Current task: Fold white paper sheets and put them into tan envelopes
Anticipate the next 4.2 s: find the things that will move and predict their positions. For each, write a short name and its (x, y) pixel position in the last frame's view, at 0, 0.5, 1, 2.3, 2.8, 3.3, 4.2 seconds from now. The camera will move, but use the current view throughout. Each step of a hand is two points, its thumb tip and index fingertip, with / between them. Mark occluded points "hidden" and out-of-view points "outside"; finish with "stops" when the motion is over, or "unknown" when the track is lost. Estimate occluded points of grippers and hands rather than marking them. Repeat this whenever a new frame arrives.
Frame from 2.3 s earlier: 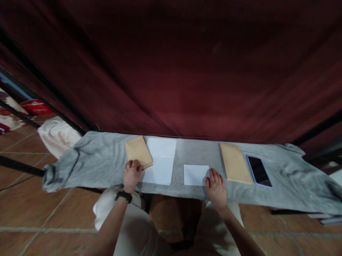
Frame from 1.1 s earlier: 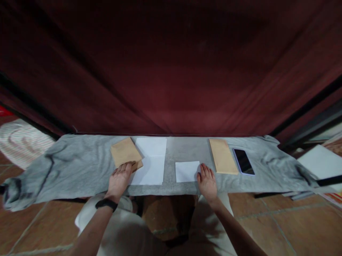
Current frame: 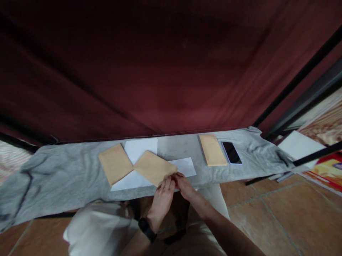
tan envelope: (155, 169) (157, 187) (163, 185) (176, 184) (178, 187) (165, 182) (148, 180)
left hand: (170, 189)/(176, 180) (164, 204)/(169, 177) (166, 197)/(171, 173) (180, 186)/(198, 180) (178, 192)/(196, 181) (158, 191)/(170, 171) (144, 191)/(147, 168)
right hand: (170, 174)/(167, 176) (181, 191)/(178, 191) (186, 183)/(182, 181) unknown

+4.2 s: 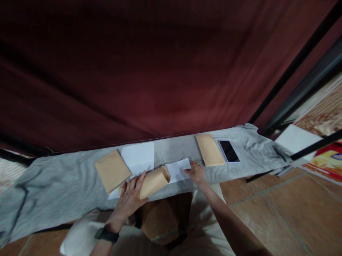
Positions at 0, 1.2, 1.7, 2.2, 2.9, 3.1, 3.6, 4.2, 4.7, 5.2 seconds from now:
tan envelope: (146, 185) (147, 184) (160, 180) (165, 178) (167, 175) (168, 175) (174, 163) (175, 161) (177, 163) (176, 164)
folded white paper: (179, 171) (179, 172) (181, 171) (184, 169) (187, 168) (188, 168) hidden hidden hidden hidden
left hand: (143, 196)/(144, 173) (148, 195)/(146, 172) (159, 192)/(157, 168) (164, 189)/(164, 166) (165, 186)/(166, 164) (166, 185)/(168, 163) (170, 176)/(166, 173) (181, 176)/(179, 174) (172, 176)/(171, 173) (176, 156)/(177, 149)
right hand: (187, 170)/(190, 167) (188, 171)/(186, 172) (180, 171)/(179, 177) (180, 173)/(178, 177) (187, 173)/(187, 169) (187, 173)/(187, 173) (190, 168)/(190, 170) (193, 169)/(191, 169) (191, 172)/(189, 169) (186, 176)/(182, 167)

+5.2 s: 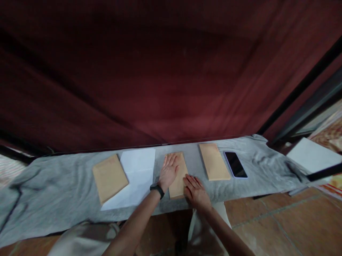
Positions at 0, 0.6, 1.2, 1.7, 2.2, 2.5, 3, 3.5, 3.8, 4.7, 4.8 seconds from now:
left hand: (178, 166)/(179, 158) (182, 165)/(183, 157) (186, 187)/(188, 175) (181, 200)/(184, 190) (179, 195)/(182, 191) (177, 194)/(182, 190) (176, 203)/(181, 192) (182, 211)/(181, 193) (181, 211)/(180, 194) unknown
right hand: (188, 190)/(183, 179) (187, 191)/(182, 180) (189, 191)/(185, 184) (191, 194)/(186, 189) (190, 190)/(188, 190) (188, 197)/(182, 191) (186, 205)/(180, 193) (190, 205)/(184, 192) (191, 202)/(187, 191) (188, 200)/(184, 189) (186, 199)/(184, 189)

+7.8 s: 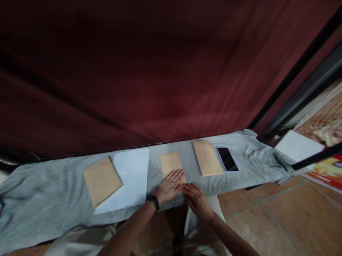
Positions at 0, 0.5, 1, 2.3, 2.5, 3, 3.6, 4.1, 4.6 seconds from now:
left hand: (182, 186)/(186, 175) (183, 208)/(184, 191) (177, 212)/(176, 194) (179, 213)/(176, 194) (180, 214)/(176, 194) (179, 213)/(177, 193) (173, 204)/(175, 192) (174, 166)/(172, 157) (178, 165)/(179, 157)
right hand: (188, 198)/(180, 191) (184, 196)/(178, 188) (183, 203)/(179, 190) (172, 164)/(173, 156) (171, 162)/(172, 154) (169, 171)/(168, 161) (178, 206)/(172, 193) (180, 208)/(174, 196) (181, 207)/(174, 196)

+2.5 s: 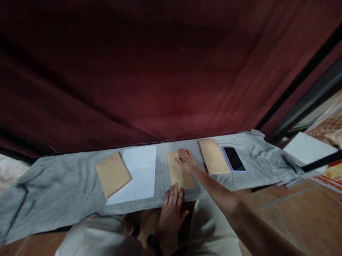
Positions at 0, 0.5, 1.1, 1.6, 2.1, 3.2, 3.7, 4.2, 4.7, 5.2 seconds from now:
tan envelope: (181, 169) (180, 169) (180, 167) (181, 170) (180, 171) (180, 168) (180, 169) (180, 168) (173, 162) (187, 176)
left hand: (186, 209)/(183, 190) (185, 208)/(184, 189) (180, 199)/(181, 188) (181, 163)/(179, 155) (185, 162)/(186, 155) (186, 206)/(187, 189) (183, 205)/(182, 190) (175, 192)/(181, 188) (174, 176)/(175, 177) (183, 190)/(179, 192)
right hand: (177, 159)/(179, 152) (175, 168)/(174, 158) (185, 201)/(179, 188) (187, 203)/(181, 191) (187, 203)/(181, 191) (196, 199)/(189, 189) (197, 198)/(190, 188) (193, 183)/(189, 176) (193, 182)/(191, 176) (193, 191)/(191, 193)

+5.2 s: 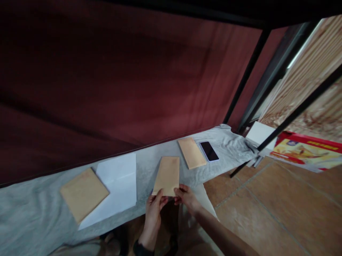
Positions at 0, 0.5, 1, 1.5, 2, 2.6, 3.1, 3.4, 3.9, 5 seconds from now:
tan envelope: (167, 176) (173, 179) (172, 180) (170, 171) (171, 170) (163, 174) (169, 173) stops
left hand: (164, 190)/(161, 193) (171, 196)/(168, 199) (173, 198)/(172, 199) (174, 191)/(173, 192) (173, 191)/(174, 188) (175, 195)/(170, 193) (173, 192)/(168, 191) (169, 185)/(162, 184) (174, 168)/(171, 159) (181, 185)/(184, 174)
right hand: (174, 189)/(173, 191) (178, 192)/(178, 192) (180, 195)/(181, 195) (184, 197)/(177, 184) (187, 181)/(181, 178) (182, 184)/(178, 186) unknown

